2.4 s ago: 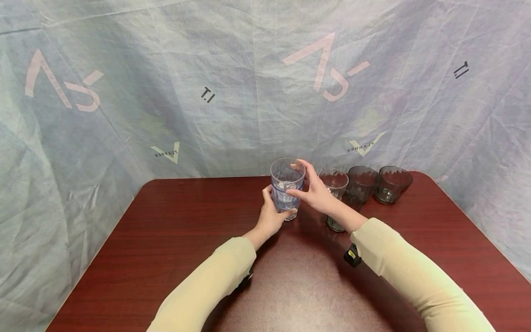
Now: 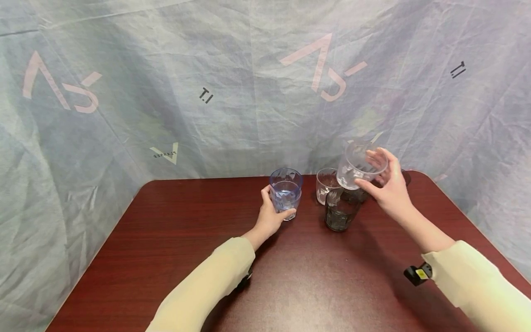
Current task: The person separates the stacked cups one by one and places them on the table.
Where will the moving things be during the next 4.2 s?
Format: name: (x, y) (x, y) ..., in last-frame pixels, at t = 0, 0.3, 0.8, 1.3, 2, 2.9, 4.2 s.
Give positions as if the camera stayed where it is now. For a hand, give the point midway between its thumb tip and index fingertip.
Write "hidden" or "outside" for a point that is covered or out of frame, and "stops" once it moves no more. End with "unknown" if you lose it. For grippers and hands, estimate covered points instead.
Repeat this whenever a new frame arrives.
clear plastic cup: (360, 165) (383, 179) (395, 200) (381, 209) (375, 209) stops
right hand: (368, 164) (392, 177) (402, 198) (389, 207) (384, 207) (370, 178) (293, 182)

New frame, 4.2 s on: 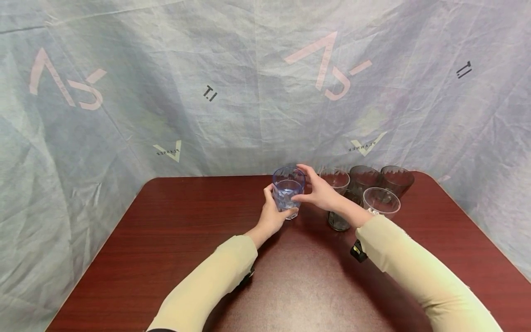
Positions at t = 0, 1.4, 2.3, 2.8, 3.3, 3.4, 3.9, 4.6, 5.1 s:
blue plastic cup: (289, 186) (289, 186) (294, 178) (316, 166) (365, 161) (377, 163) (430, 176) (424, 196) (417, 207)
right hand: (296, 181) (294, 183) (301, 175) (325, 162) (378, 159) (390, 161) (444, 175) (436, 195) (427, 204)

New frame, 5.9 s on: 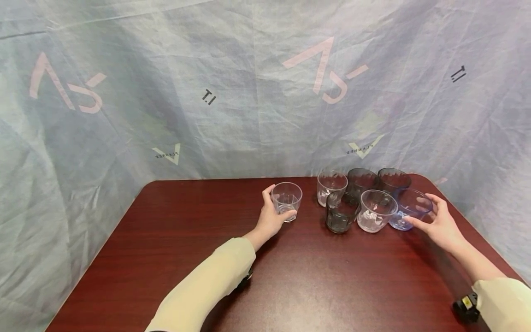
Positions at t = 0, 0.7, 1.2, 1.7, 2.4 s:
clear plastic cup: (286, 201) (294, 212) (322, 232) (349, 249) (356, 245)
left hand: (286, 198) (294, 208) (322, 229) (350, 245) (355, 243)

